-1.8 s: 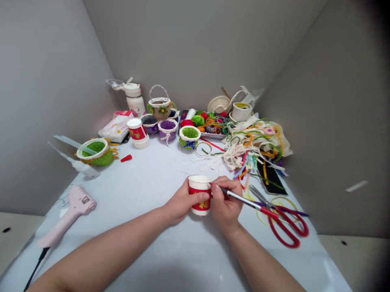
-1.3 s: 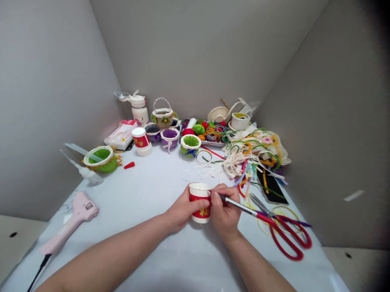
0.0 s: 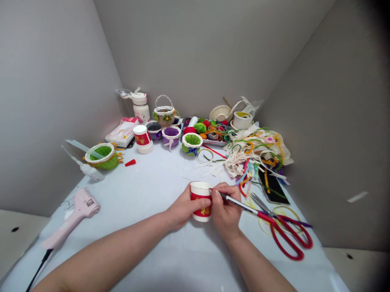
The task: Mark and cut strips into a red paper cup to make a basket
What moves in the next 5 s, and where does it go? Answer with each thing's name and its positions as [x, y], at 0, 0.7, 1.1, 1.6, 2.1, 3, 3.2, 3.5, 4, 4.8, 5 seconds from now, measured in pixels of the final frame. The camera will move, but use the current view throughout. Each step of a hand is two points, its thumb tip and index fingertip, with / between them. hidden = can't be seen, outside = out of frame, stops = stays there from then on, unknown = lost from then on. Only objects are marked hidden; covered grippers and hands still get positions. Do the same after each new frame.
red and silver marker pen: [243, 206] [242, 205] [242, 205] [243, 200] [241, 191] [242, 194] [241, 195] [244, 201] [245, 203] [247, 193] [247, 193]
left hand: [212, 202]/[206, 188] [212, 201]/[206, 188] [212, 202]/[206, 188] [210, 200]/[206, 187] [208, 195]/[205, 185] [205, 193]/[200, 182] [207, 195]/[200, 183] stops
right hand: [216, 190]/[218, 194] [216, 190]/[218, 194] [215, 191]/[218, 195] [219, 188]/[223, 193] [220, 182]/[225, 186] [217, 187]/[222, 191] [217, 188]/[220, 192] [216, 189]/[219, 191] [218, 188]/[222, 191] [222, 184]/[225, 189] [223, 183]/[226, 189]

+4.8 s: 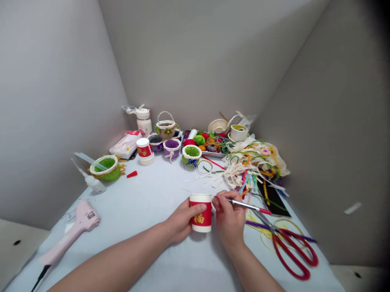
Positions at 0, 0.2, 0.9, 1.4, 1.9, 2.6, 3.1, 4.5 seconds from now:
red and silver marker pen: [245, 205] [245, 205] [242, 213] [241, 210] [244, 214] stops
left hand: [208, 207]/[206, 199] [208, 208]/[208, 201] [207, 207]/[207, 199] [209, 210]/[206, 198] [210, 214]/[205, 199] stops

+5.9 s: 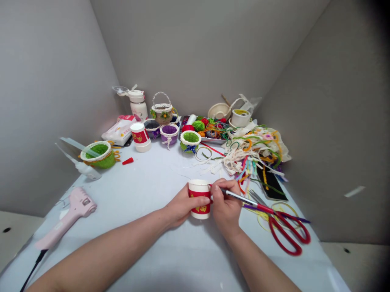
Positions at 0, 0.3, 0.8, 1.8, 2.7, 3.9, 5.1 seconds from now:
red and white paper cup: [199, 200] [199, 199] [198, 195] [196, 187] [194, 189] [198, 194] [197, 194]
red and silver marker pen: [242, 199] [242, 198] [244, 191] [236, 185] [235, 189] [240, 200] [240, 199]
left hand: [212, 201]/[210, 189] [212, 201]/[210, 189] [202, 189]/[207, 185] [210, 199]/[193, 176] [205, 191]/[195, 178] [208, 195]/[200, 181] [207, 196]/[200, 182]

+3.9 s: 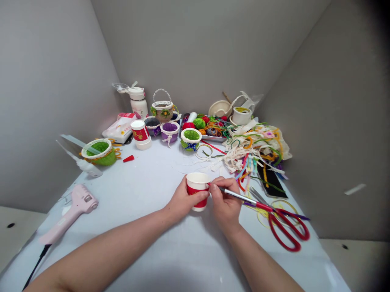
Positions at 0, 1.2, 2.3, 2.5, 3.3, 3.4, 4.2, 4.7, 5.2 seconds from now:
left hand: [208, 192]/[200, 179] [208, 193]/[200, 179] [209, 193]/[200, 179] [209, 193]/[201, 179] [203, 185]/[202, 179] [203, 184]/[202, 179] [208, 191]/[206, 181] stops

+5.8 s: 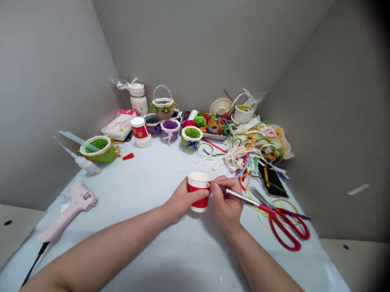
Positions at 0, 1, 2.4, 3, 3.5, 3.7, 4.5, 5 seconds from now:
red and silver marker pen: [242, 198] [242, 198] [242, 198] [245, 191] [236, 194] [233, 195] [229, 199] [226, 202]
left hand: [210, 192]/[207, 179] [209, 192]/[206, 180] [210, 192]/[208, 180] [208, 188]/[207, 180] [201, 180]/[206, 179] [202, 182]/[206, 179] [205, 187]/[208, 179] [207, 192]/[204, 180]

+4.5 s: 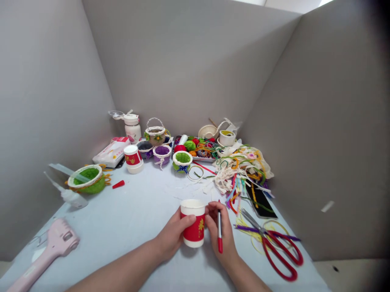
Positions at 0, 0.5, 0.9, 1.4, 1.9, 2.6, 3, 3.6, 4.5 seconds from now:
red and white paper cup: [193, 222] [192, 223] [207, 215] [227, 212] [207, 213] [192, 218] [191, 218] [199, 210] [189, 207]
red and silver marker pen: [219, 227] [217, 230] [237, 228] [249, 223] [233, 225] [238, 235] [239, 220] [246, 204] [225, 209]
left hand: [195, 216]/[199, 206] [197, 221]/[195, 207] [191, 215]/[194, 202] [187, 210]/[195, 205] [194, 217]/[194, 202] [204, 226]/[198, 208] [201, 219]/[197, 209] [209, 207]/[207, 197] [202, 206]/[198, 194]
right hand: [207, 214]/[209, 207] [201, 222]/[206, 215] [219, 212]/[212, 207] [236, 207]/[216, 204] [219, 212]/[217, 207] [223, 210]/[216, 207] [221, 207]/[218, 202] [220, 192]/[222, 194] [202, 194]/[205, 197]

